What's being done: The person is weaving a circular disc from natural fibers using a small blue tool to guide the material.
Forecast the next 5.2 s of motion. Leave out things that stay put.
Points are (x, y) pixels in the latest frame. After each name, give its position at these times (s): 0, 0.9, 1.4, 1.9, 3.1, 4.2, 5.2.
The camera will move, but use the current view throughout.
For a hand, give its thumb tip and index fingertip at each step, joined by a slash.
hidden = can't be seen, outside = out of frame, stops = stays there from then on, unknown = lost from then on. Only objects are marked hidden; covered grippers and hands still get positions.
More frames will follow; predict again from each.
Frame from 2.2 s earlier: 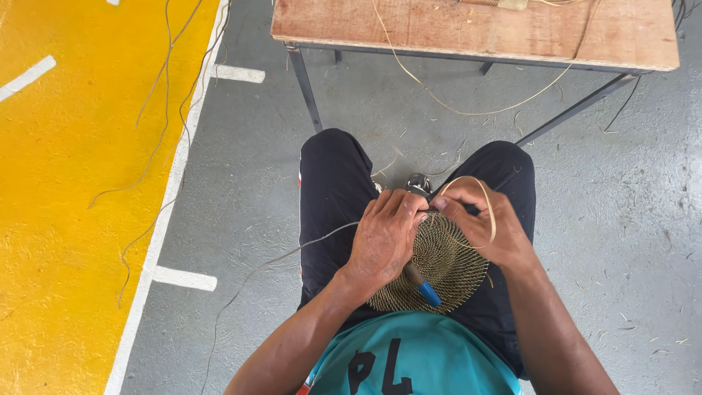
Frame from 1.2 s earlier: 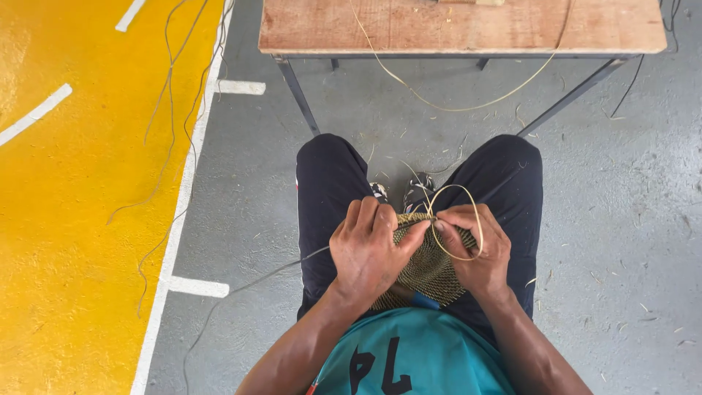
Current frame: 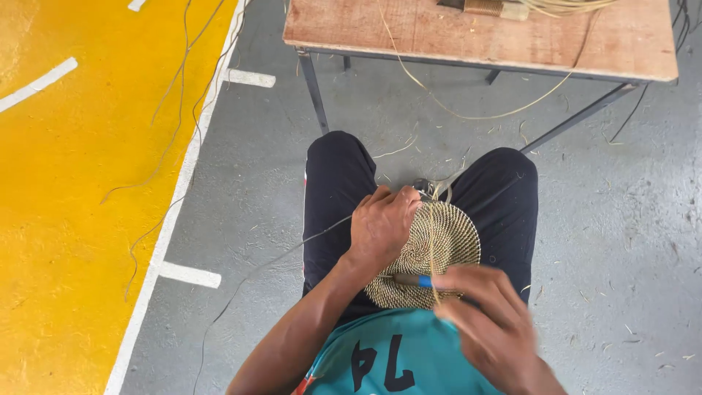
long pale fiber strand: (433, 258) (457, 209) (460, 206) (455, 202) (476, 220) (473, 276) (519, 265)
left hand: (417, 203)/(410, 202) (428, 218)/(419, 213) (428, 219)/(422, 207) (426, 209)/(424, 201) (422, 206)/(413, 204) stops
right hand: (441, 305)/(439, 304) (446, 196)/(441, 194) (444, 200)/(437, 201) (449, 219)/(451, 210) (431, 263)/(431, 228) (502, 293)/(497, 293) (469, 250)/(464, 253)

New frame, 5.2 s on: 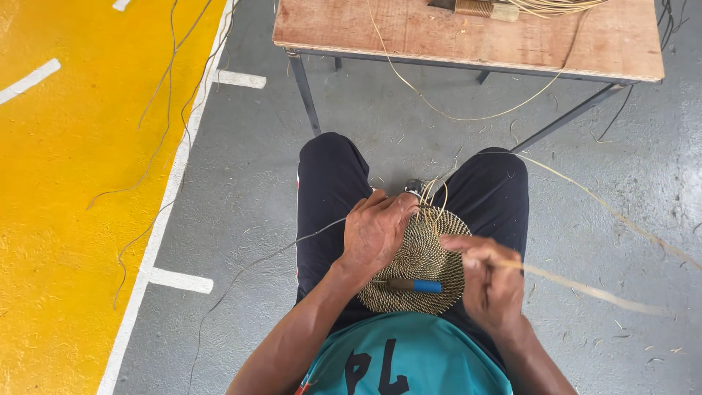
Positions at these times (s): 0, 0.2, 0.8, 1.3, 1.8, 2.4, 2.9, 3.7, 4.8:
long pale fiber strand: (516, 266) (515, 269) (482, 291) (445, 193) (447, 211) (511, 249) (460, 150) (477, 308) (451, 176)
left hand: (415, 209)/(408, 206) (416, 210)/(416, 198) (415, 211)/(415, 201) (411, 214)/(431, 197) (409, 212)/(427, 197) (409, 215)/(428, 197) (413, 216)/(428, 198) (418, 219)/(435, 203) (411, 222)/(422, 203)
right hand: (466, 251)/(461, 254) (460, 227)/(463, 210) (428, 230)/(431, 216) (440, 190)/(441, 181) (417, 269)/(417, 248) (417, 254)/(414, 238) (435, 270)/(441, 225) (464, 202)/(459, 196) (453, 200)/(453, 205)

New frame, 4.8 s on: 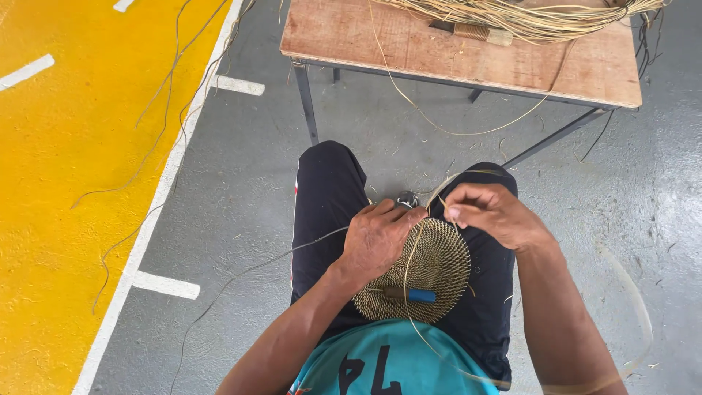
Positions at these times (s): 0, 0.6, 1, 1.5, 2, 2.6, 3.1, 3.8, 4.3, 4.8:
long pale fiber strand: (450, 184) (466, 186) (453, 203) (445, 189) (443, 192) (478, 326) (504, 298) (467, 307) (500, 301) (487, 213)
left hand: (410, 227)/(421, 209) (412, 223)/(420, 207) (413, 227)/(421, 210) (413, 218)/(420, 205) (412, 217)/(421, 203) (418, 216)/(414, 212) (418, 217)/(433, 196) (410, 221)/(423, 203) stops
right hand: (451, 207)/(450, 212) (459, 211)/(451, 201) (435, 229)/(433, 221) (452, 217)/(456, 209) (427, 240)/(429, 233) (419, 258)/(420, 234) (420, 275)/(438, 242) (429, 230)/(432, 224) (423, 235)/(427, 229) (439, 216)/(435, 213)

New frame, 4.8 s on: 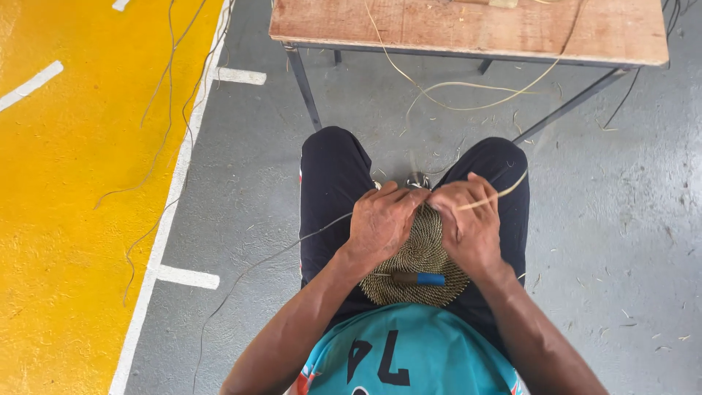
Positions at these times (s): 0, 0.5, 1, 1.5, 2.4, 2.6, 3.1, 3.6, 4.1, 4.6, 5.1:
long pale fiber strand: (491, 197) (449, 154) (423, 220) (411, 172) (483, 174) (490, 172) (493, 169) (516, 212) (509, 213) (519, 243) (518, 236)
left hand: (416, 209)/(425, 195) (404, 208)/(426, 190) (408, 204)/(418, 187) (409, 202)/(421, 184) (428, 213)/(434, 193) (421, 216)/(428, 200) (421, 218)/(427, 201) (416, 212)/(416, 198) (403, 204)/(404, 187) (413, 219)/(395, 210) (423, 212)/(399, 207)
right hand: (443, 203)/(438, 200) (427, 189)/(423, 184) (435, 238)/(434, 238) (428, 217)/(421, 213) (454, 189)/(446, 189) (452, 194)/(444, 194) (441, 203)/(436, 201) (538, 185)/(538, 183) (540, 215)/(535, 217) (444, 215)/(456, 212) (448, 219)/(456, 211)

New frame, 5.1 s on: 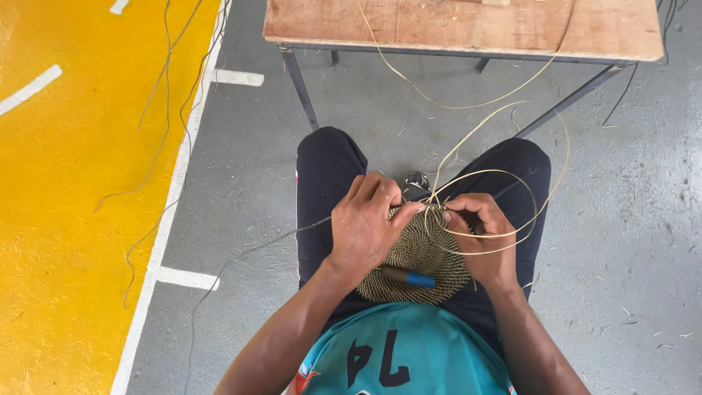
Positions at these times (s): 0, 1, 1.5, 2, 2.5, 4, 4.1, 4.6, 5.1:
long pale fiber strand: (516, 230) (509, 221) (509, 197) (486, 191) (463, 168) (456, 252) (453, 255) (426, 258) (485, 298)
left hand: (420, 207)/(395, 203) (416, 204)/(412, 194) (419, 205)/(417, 197) (406, 206)/(431, 191) (410, 208)/(429, 193) (411, 207)/(429, 192) (410, 206)/(429, 192) (405, 201)/(427, 193) (409, 206)/(426, 193)
right hand: (446, 214)/(453, 205) (440, 209)/(449, 204) (443, 199)/(446, 195) (439, 206)/(445, 193) (431, 217)/(433, 209) (433, 225)/(435, 211) (429, 221)/(431, 206) (429, 294)/(430, 288) (534, 288)/(521, 269)

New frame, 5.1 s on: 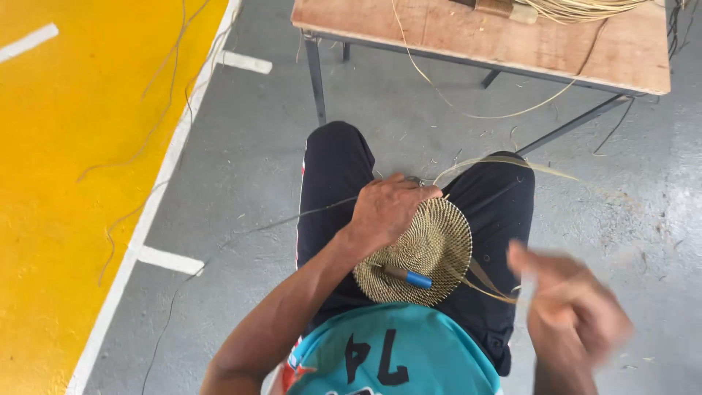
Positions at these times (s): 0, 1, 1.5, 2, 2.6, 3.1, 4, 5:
round woven fiber disc: (414, 251) (416, 252) (419, 252) (423, 254) (417, 249) (418, 247) (425, 252) (428, 252)
long pale fiber strand: (499, 294) (520, 246) (519, 175) (501, 139) (406, 241) (542, 225) (514, 160) (512, 164)
left hand: (420, 201)/(439, 190) (430, 202)/(427, 197) (429, 205)/(436, 194) (429, 208)/(444, 196) (428, 203)/(449, 186) (423, 196)/(442, 185) (430, 205)/(444, 179) (432, 208)/(439, 196)
right hand: (549, 288)/(539, 269) (446, 215)/(457, 199) (476, 193)/(478, 190) (478, 162)/(481, 162) (431, 230)/(429, 218) (659, 227)/(638, 194) (452, 182)/(451, 178) (456, 190)/(452, 186)

